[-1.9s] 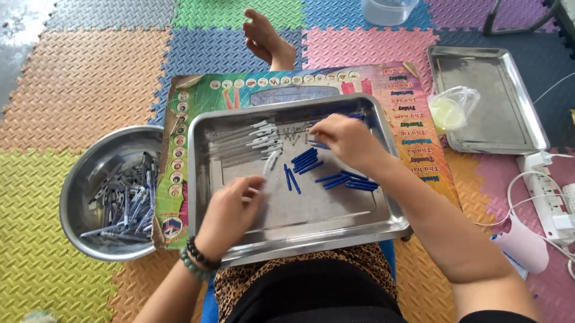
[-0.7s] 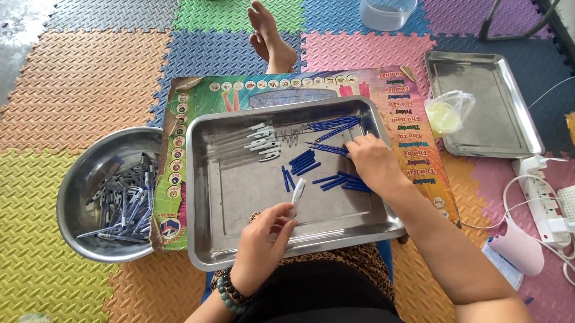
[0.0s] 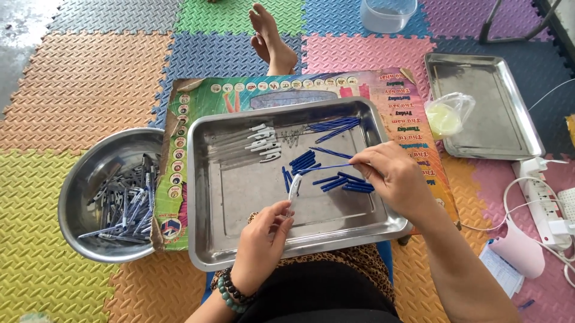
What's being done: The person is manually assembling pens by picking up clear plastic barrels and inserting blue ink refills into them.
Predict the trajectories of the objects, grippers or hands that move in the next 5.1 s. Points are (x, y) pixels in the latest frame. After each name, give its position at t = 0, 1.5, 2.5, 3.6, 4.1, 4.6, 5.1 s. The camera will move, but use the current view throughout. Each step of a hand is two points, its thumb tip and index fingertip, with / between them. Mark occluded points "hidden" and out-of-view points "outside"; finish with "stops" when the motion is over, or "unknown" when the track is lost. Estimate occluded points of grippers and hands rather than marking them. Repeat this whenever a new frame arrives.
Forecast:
clear pen barrel with white clip: (292, 196) (292, 197) (300, 205) (293, 204) (295, 206) (298, 206) hidden
short blue pen tube: hidden (311, 170) (321, 181) (319, 187) (320, 189) (319, 189) hidden
left hand: (289, 221)/(290, 204) (287, 220)/(289, 202) (288, 225)/(295, 209) (277, 222)/(279, 207) (280, 223)/(283, 208) (285, 224)/(287, 208) unknown
right hand: (356, 169)/(353, 162) (325, 175)/(321, 166) (326, 175)/(330, 169) (322, 190)/(319, 182) (323, 191)/(324, 186) (323, 193)/(319, 182) (314, 189)/(311, 179)

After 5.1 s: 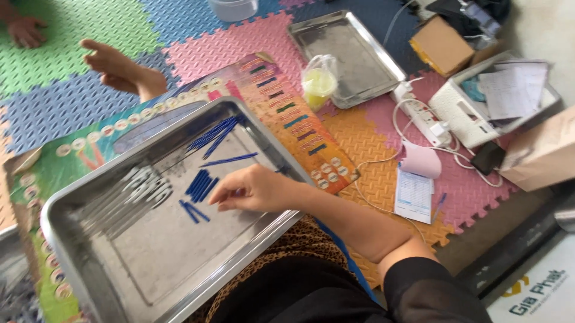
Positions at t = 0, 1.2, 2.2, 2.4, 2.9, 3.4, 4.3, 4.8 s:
clear pen barrel with white clip: hidden (132, 207) (187, 215) (189, 215) (191, 233) (191, 232) (207, 234) (198, 232)
thin blue ink refill: hidden hidden hidden hidden (226, 163) (207, 180) (205, 188) hidden
right hand: (215, 211)/(208, 204) (189, 168)/(189, 165) (174, 188)/(164, 177) (178, 194)/(170, 185) (233, 158)/(229, 154) (220, 177)/(211, 172) (213, 178)/(200, 179) (250, 169)/(254, 172)

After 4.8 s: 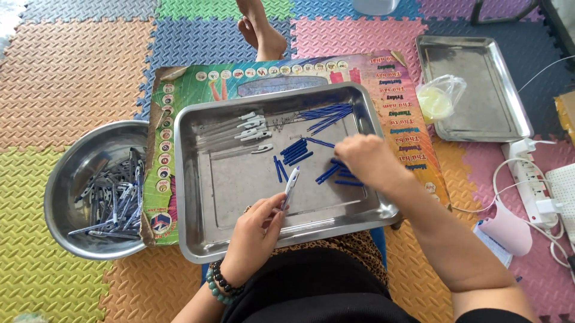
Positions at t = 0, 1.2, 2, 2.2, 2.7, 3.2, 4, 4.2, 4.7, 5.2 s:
clear pen barrel with white clip: (288, 189) (274, 186) (277, 187) (279, 188) (284, 192) (290, 194) (291, 189) stops
short blue pen tube: (340, 163) (305, 154) (286, 158) (288, 161) (311, 152) (307, 162) (311, 165) (310, 167) (313, 170) (311, 174)
left hand: (282, 215)/(286, 194) (272, 211)/(274, 189) (277, 214)/(277, 190) (280, 216)/(279, 192) (280, 216)/(282, 192) (283, 218)/(287, 198) stops
right hand: (345, 156)/(347, 160) (302, 159)/(295, 144) (292, 156)/(282, 150) (292, 158)/(282, 153) (314, 143)/(311, 133) (308, 159)/(311, 146) (317, 162)/(313, 156) (315, 165)/(310, 160) (318, 170)/(313, 164) (315, 177)/(309, 173)

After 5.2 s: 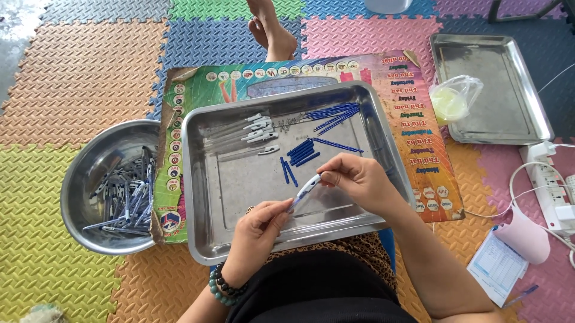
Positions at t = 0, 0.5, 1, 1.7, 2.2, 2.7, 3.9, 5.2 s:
clear pen barrel with white clip: hidden hidden hidden hidden hidden (238, 151) (285, 182) (299, 203)
left hand: (286, 217)/(294, 202) (284, 217)/(295, 204) (288, 219)/(299, 205) (128, 197)/(116, 185) (236, 163)/(237, 154) (239, 163)/(235, 162) (270, 204)/(282, 191) (285, 226)/(297, 211)
right hand: (324, 179)/(318, 174) (327, 182)/(320, 178) (331, 181)/(325, 177) (309, 135)/(308, 138) (314, 119)/(311, 112) (349, 111)/(342, 106) (325, 155)/(328, 146) (327, 190)/(318, 180)

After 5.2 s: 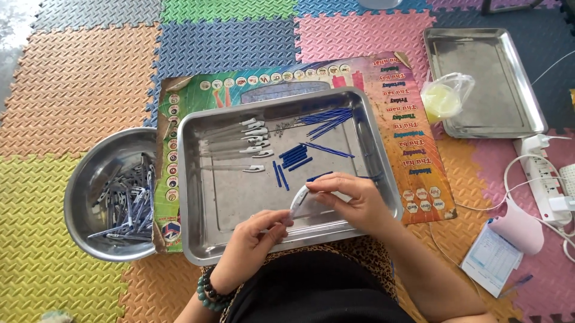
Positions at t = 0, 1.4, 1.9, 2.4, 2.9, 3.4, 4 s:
clear pen barrel with white clip: (295, 205) (281, 197) (271, 192) (272, 191) (280, 197) stops
thin blue ink refill: (331, 151) (310, 167) hidden hidden hidden hidden hidden
left hand: (282, 228)/(293, 214) (275, 218)/(279, 201) (266, 220)/(270, 201) (267, 219)/(270, 199) (270, 220)/(276, 202) (271, 220)/(278, 203) (270, 218)/(275, 199)
right hand: (321, 193)/(311, 184) (321, 159)/(313, 159) (303, 135)/(288, 134) (311, 160)/(308, 157) (308, 166)/(303, 161) (308, 165)/(302, 159) (297, 165)/(294, 161)

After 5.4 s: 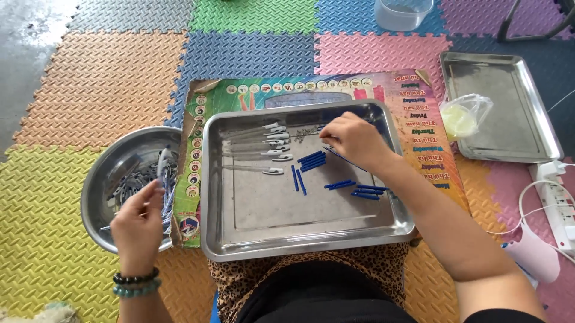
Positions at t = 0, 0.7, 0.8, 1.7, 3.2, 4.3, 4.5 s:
clear pen barrel with white clip: (257, 170) (256, 176) (256, 176) (297, 205) stops
thin blue ink refill: (345, 159) (345, 159) (345, 159) (345, 159) (334, 174) (304, 193) hidden
left hand: (161, 197)/(159, 185) (247, 176)/(254, 170) (246, 179)/(254, 174) (293, 220)/(298, 213) stops
right hand: (324, 139)/(323, 137) (321, 148)/(322, 142) (326, 146)/(323, 139) (311, 187)/(310, 182) (357, 169)/(353, 168) (332, 181)/(323, 171) (344, 180)/(349, 182)

